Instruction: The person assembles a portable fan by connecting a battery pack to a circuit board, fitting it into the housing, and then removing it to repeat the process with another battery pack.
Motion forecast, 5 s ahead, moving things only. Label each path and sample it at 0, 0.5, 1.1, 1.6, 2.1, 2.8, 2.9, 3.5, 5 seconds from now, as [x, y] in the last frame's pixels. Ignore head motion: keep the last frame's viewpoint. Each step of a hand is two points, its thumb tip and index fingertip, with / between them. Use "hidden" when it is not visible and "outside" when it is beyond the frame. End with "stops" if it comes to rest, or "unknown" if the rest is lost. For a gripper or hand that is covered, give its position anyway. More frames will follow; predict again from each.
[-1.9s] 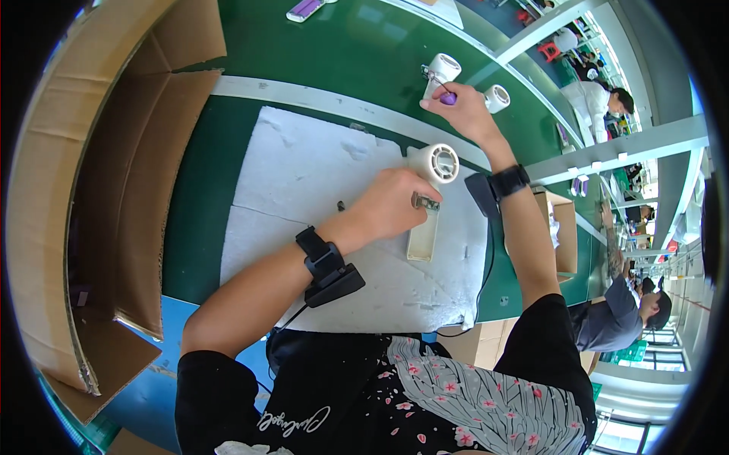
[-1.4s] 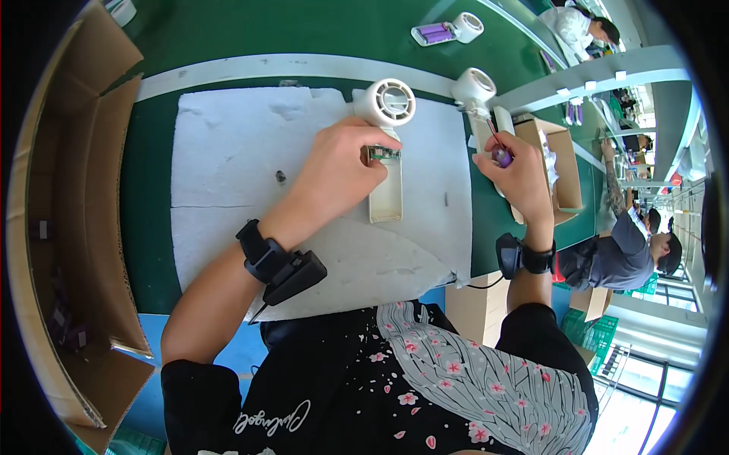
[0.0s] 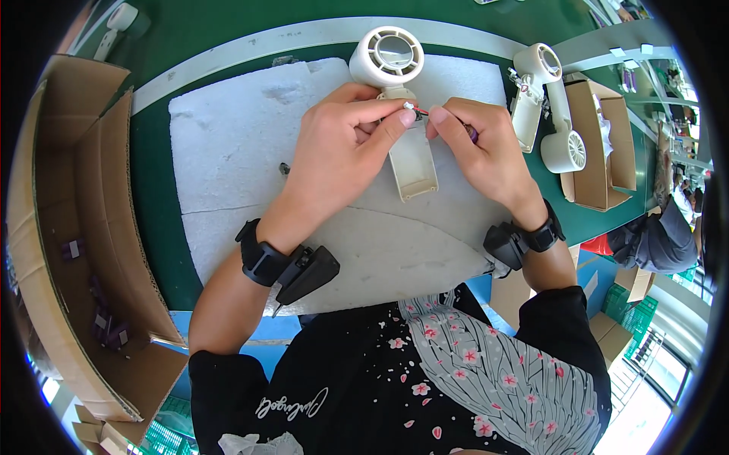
purple battery pack: [470, 134] [460, 135] [456, 148] [450, 151] [447, 155] [446, 152] [452, 151] [450, 138] [443, 131]
left hand: [407, 119]/[407, 103] [405, 116]/[402, 106] [394, 132]/[412, 102] [394, 132]/[414, 102] [393, 132]/[414, 103] [389, 135]/[412, 110] stops
right hand: [434, 115]/[434, 132] [424, 119]/[427, 110] [418, 138]/[418, 132] [416, 140]/[415, 134] [412, 143]/[416, 137] [416, 145]/[417, 133] [416, 144]/[418, 129] [416, 135]/[413, 100] [411, 134]/[406, 104]

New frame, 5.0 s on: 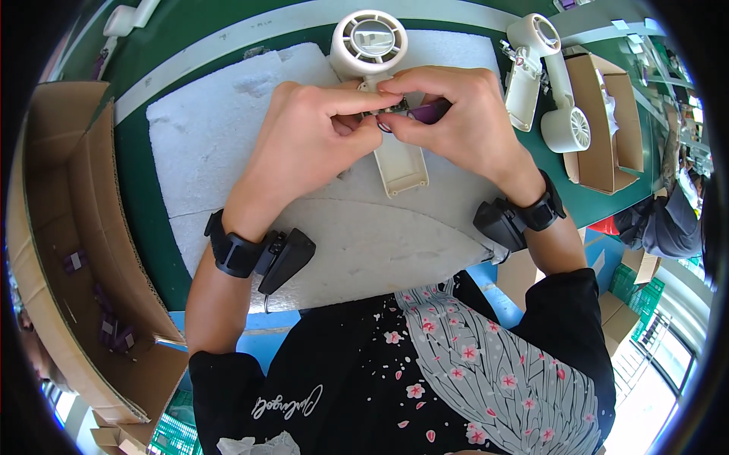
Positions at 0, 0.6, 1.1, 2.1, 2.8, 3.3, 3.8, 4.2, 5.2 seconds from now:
white handheld fan housing: [384, 93] [369, 86] [365, 85] [374, 85] [380, 85] [379, 84] [380, 82] [390, 82] outside
purple battery pack: [429, 113] [444, 134] [444, 129] [388, 149] [393, 144] [391, 143] [393, 141] [399, 136] outside
white handheld fan housing: [527, 66] [527, 66] [527, 66] [527, 66] [527, 66] [527, 66] [527, 66] [527, 66] [504, 40]
left hand: [369, 125]/[389, 95] [359, 112]/[382, 79] [368, 115]/[380, 81] [360, 107]/[381, 83] [362, 112]/[380, 84] [366, 137]/[383, 90] [377, 136]/[384, 86] [375, 137]/[386, 85] [365, 65]/[357, 31]
right hand: [395, 118]/[387, 87] [427, 149]/[394, 99] [486, 192]/[401, 97] [399, 187]/[387, 130] [400, 181]/[405, 152] [399, 177]/[405, 140] [396, 176]/[373, 103] [399, 181]/[378, 118] [501, 11]/outside

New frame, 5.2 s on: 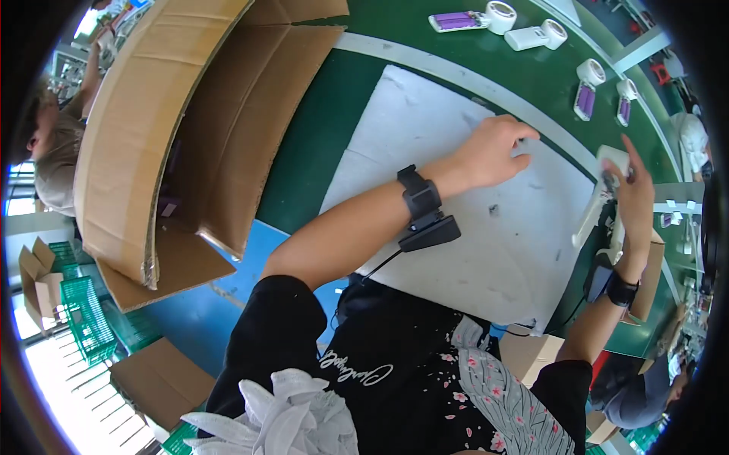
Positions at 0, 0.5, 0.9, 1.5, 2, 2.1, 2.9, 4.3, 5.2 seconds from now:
white handheld fan housing: [601, 191] [545, 197] [542, 192] [538, 194] stops
purple battery pack: hidden hidden hidden hidden [540, 163] [553, 170] [555, 186] [534, 220] [540, 220]
white adhesive backing paper: hidden hidden hidden hidden [538, 162] [552, 168] [563, 189] [547, 226] [550, 228]
left hand: [531, 161]/[537, 139] [465, 82]/[456, 54] [166, 79]/[165, 87] [178, 76]/[172, 82] [541, 129]/[536, 115] [554, 141]/[548, 128] [521, 202]/[527, 181] [509, 206]/[518, 193] [507, 204]/[521, 199]
right hand: [609, 172]/[620, 149] [552, 180]/[564, 144] [546, 174]/[556, 140] [543, 176]/[558, 143] [544, 177]/[557, 162] [543, 179]/[555, 164] [541, 192]/[553, 182] [519, 215]/[534, 203] [511, 227]/[531, 198]

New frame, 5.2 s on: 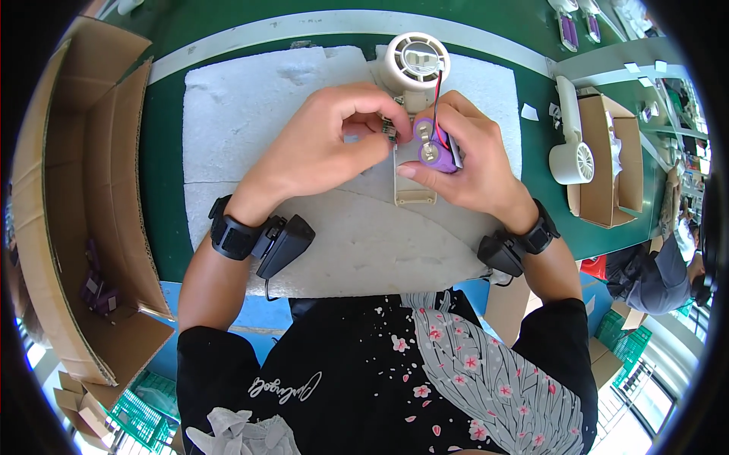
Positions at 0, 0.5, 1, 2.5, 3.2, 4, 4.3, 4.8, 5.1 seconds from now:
purple battery pack: [437, 146] [471, 123] [449, 148] [457, 148] [456, 155] [454, 147] [455, 145] [454, 142] [453, 139]
left hand: [382, 145]/[398, 131] [388, 138]/[386, 129] [402, 107]/[394, 119] [384, 142]/[392, 103] [383, 135]/[391, 103] [383, 131]/[410, 102] [388, 131]/[402, 106] stops
right hand: [402, 171]/[409, 125] [429, 144]/[427, 99] [415, 154]/[414, 122] [415, 137]/[410, 125] [415, 140]/[411, 127] [413, 131]/[419, 100] [411, 131]/[419, 100] [412, 134]/[412, 98] [412, 132]/[412, 99]

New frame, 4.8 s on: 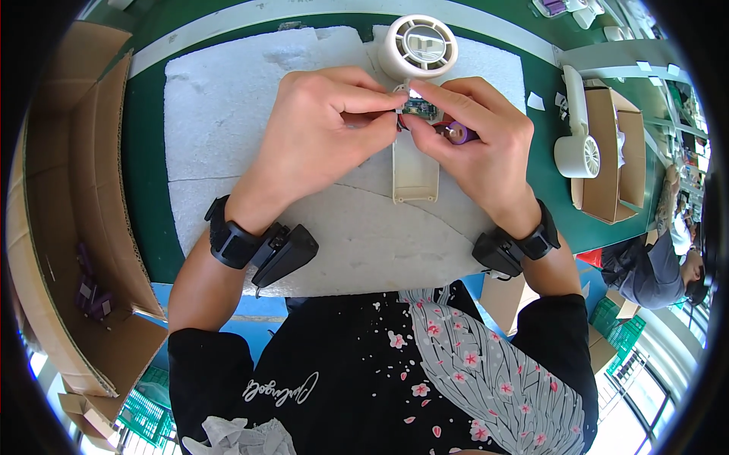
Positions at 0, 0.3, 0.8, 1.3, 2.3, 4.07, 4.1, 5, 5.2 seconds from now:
white handheld fan housing: [417, 102] [417, 102] [419, 102] [421, 103] [418, 105] [399, 95] [398, 94] stops
purple battery pack: [459, 132] [458, 129] [471, 131] [476, 131] [468, 139] [448, 143] stops
left hand: [390, 120]/[403, 96] [392, 118]/[403, 98] [402, 135]/[412, 91] [402, 136]/[410, 100] [396, 137]/[402, 103] [380, 116]/[411, 95] stops
right hand: [412, 122]/[414, 83] [413, 120]/[414, 85] [429, 113]/[431, 89] [432, 120]/[430, 100] [425, 123]/[426, 101] [463, 160]/[465, 144] [464, 159]/[465, 143] [466, 154]/[465, 146] [467, 154]/[467, 142]

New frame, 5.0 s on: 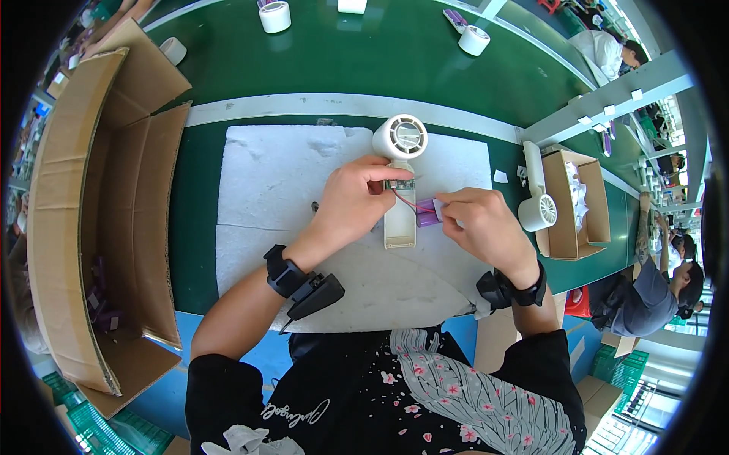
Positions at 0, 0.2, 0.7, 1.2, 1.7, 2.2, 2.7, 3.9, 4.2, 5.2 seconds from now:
purple battery pack: [432, 212] [432, 212] [432, 212] [432, 212] [437, 210] [434, 224] [445, 212] [403, 218] stops
white adhesive backing paper: [439, 209] [439, 208] [439, 207] [549, 157] hidden hidden hidden hidden hidden hidden
right hand: [448, 222]/[446, 216] [448, 223]/[448, 214] [446, 224]/[450, 217] [553, 169]/[556, 163] [434, 226]/[420, 196] [440, 249]/[409, 201] [463, 262]/[418, 185] [405, 253]/[405, 213] [405, 250]/[408, 220] [408, 245]/[433, 227]

